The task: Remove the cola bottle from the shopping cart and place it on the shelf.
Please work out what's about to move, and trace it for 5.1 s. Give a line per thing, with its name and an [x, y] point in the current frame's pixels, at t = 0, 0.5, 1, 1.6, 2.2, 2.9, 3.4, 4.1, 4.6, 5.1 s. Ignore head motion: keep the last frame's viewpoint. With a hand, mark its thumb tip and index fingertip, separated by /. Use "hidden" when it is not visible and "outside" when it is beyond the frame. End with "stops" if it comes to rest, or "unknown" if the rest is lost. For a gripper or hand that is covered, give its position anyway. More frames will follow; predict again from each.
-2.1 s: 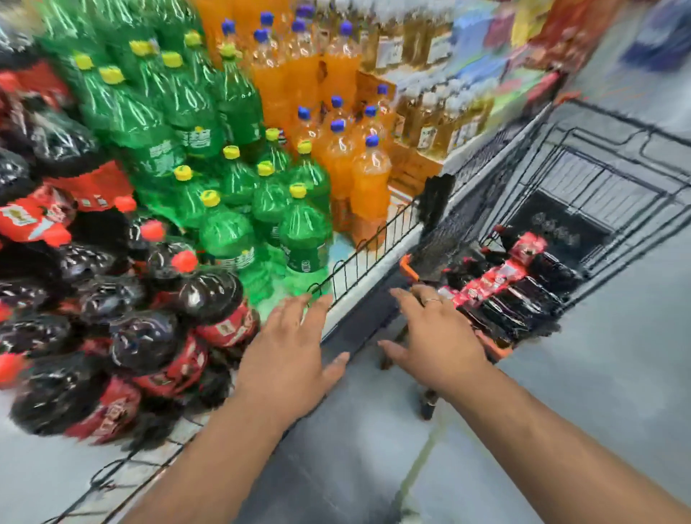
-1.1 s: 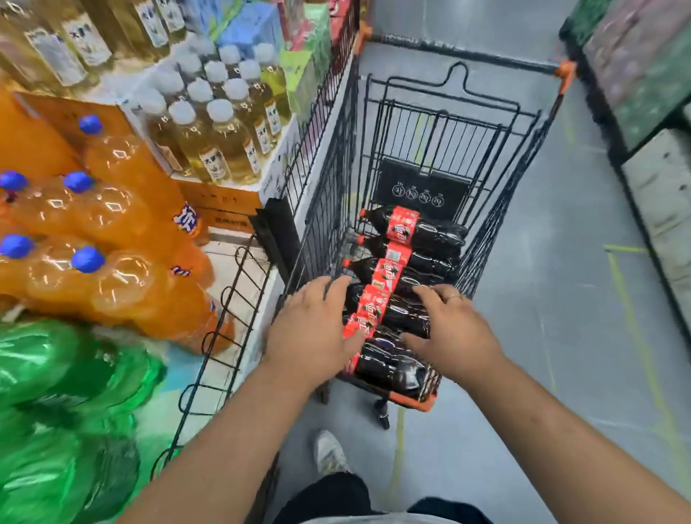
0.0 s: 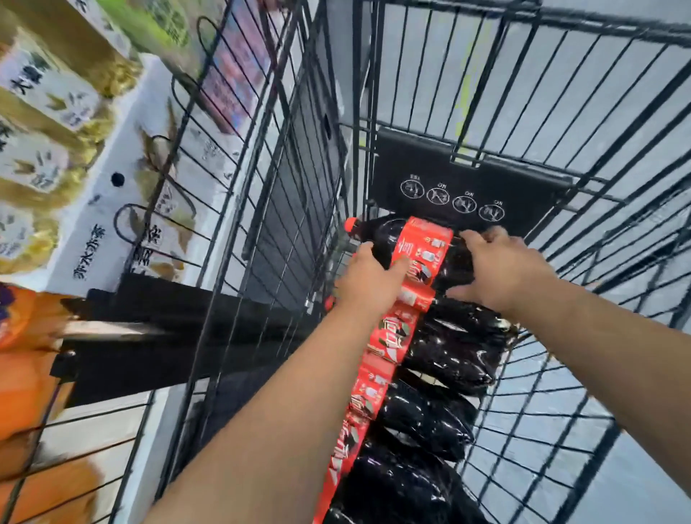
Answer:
large cola bottle with red cap: [437, 254] [437, 255] [440, 258] [422, 319] [359, 438] hidden hidden hidden hidden hidden
left hand: [407, 254]/[369, 243] [390, 219]/[375, 236] [392, 222]/[380, 232] [426, 276]/[390, 220] [345, 409]/[314, 291] unknown
right hand: [442, 294]/[464, 236] [434, 297]/[458, 229] [433, 299]/[448, 224] [379, 361]/[433, 308] outside/[385, 440] unknown

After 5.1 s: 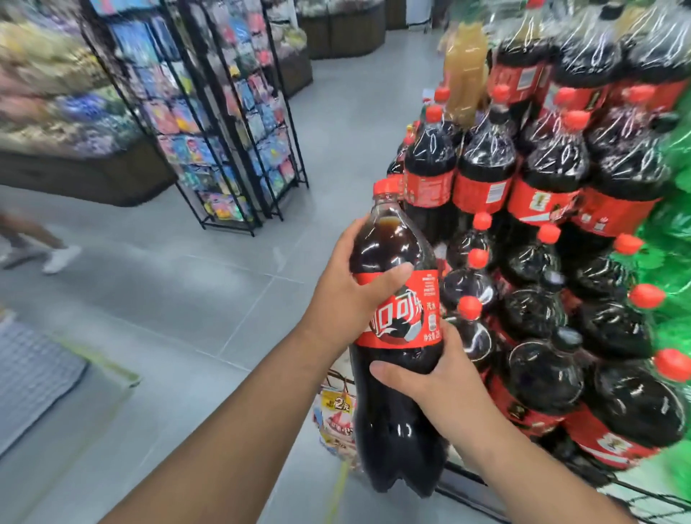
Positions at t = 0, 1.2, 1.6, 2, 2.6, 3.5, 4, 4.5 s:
large cola bottle with red cap: [396, 340] [390, 250] [408, 255] [415, 265] [423, 264] [408, 252] stops
left hand: [407, 272]/[379, 222] [403, 250]/[409, 194] [414, 263]/[421, 207] [412, 273]/[423, 224] [415, 272]/[423, 225] [399, 256]/[417, 213] [391, 239]/[416, 199] [478, 318]/[519, 256]
right hand: [369, 370]/[410, 315] [365, 288]/[402, 263] [372, 285]/[418, 273] [392, 286]/[421, 272] [391, 288]/[425, 297] [385, 263]/[425, 265] [402, 252]/[436, 227] [500, 330]/[570, 289]

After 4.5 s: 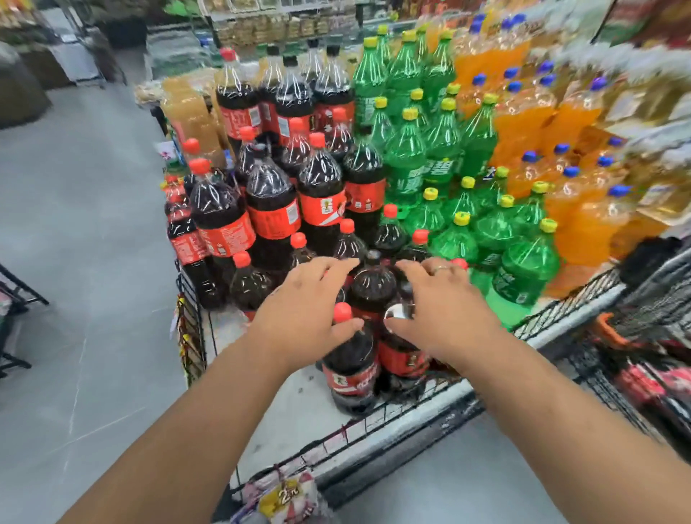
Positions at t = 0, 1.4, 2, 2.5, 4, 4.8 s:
large cola bottle with red cap: hidden [664, 403] [664, 403] [664, 403] [677, 394] [681, 388]
left hand: [363, 316]/[357, 253] outside outside outside/[672, 337] [673, 364]/[635, 342] outside/[643, 339]
right hand: [381, 314]/[398, 257] outside outside outside [669, 404]/outside [668, 400]/outside

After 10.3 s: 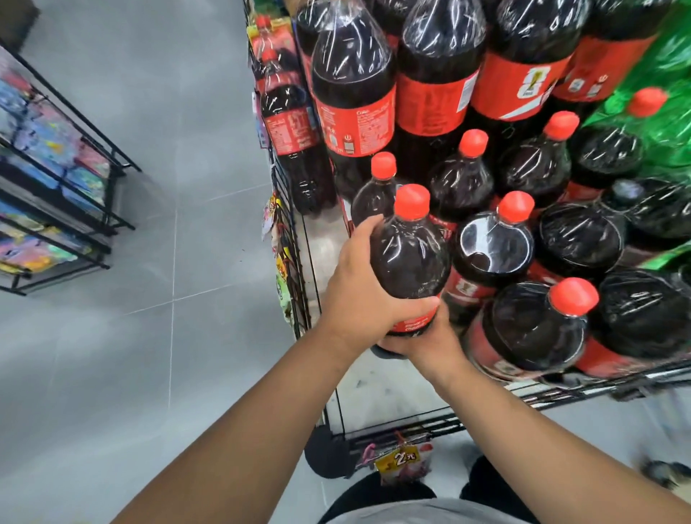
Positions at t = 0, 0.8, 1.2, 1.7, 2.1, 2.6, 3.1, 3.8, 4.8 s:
large cola bottle with red cap: [409, 276] [409, 279] [416, 274] [411, 277] [426, 304] [426, 304] [426, 304] hidden hidden
left hand: [439, 304]/[385, 221] [427, 312]/[386, 237] [437, 308]/[388, 238] [429, 309]/[383, 236] [398, 279]/[373, 198] [656, 349]/[660, 187] unknown
right hand: [372, 346]/[411, 298] [388, 329]/[417, 291] [392, 328]/[411, 316] [390, 329]/[418, 306] [401, 324]/[432, 268] outside unknown

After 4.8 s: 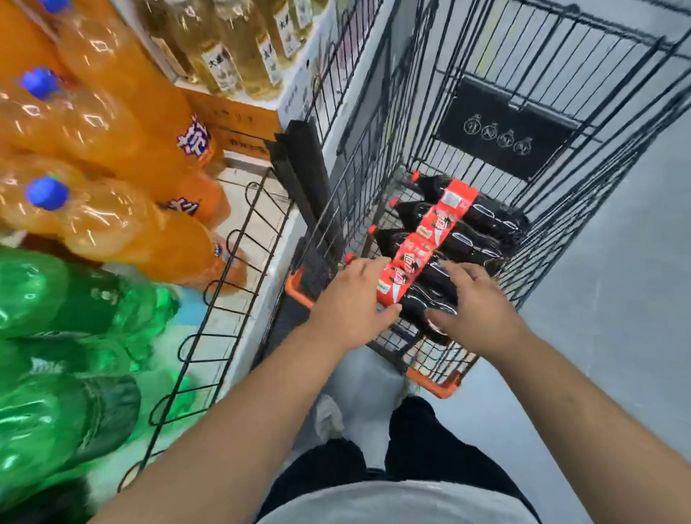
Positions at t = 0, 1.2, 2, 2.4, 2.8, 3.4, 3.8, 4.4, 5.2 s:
large cola bottle with red cap: [408, 295] [401, 295] [391, 305] [392, 308] [388, 304] [408, 277] [420, 244] [337, 330] hidden
left hand: [398, 304]/[385, 257] [392, 273]/[359, 261] [388, 276]/[351, 261] [387, 280]/[351, 274] [385, 272]/[352, 263] [419, 236]/[375, 211] [433, 193]/[362, 154] [335, 277]/[132, 162] unknown
right hand: [424, 308]/[442, 257] [399, 309]/[408, 278] [385, 322]/[397, 289] [386, 321]/[396, 290] [382, 316]/[395, 286] [401, 301]/[417, 256] [411, 287]/[423, 218] [323, 402]/[325, 260] outside

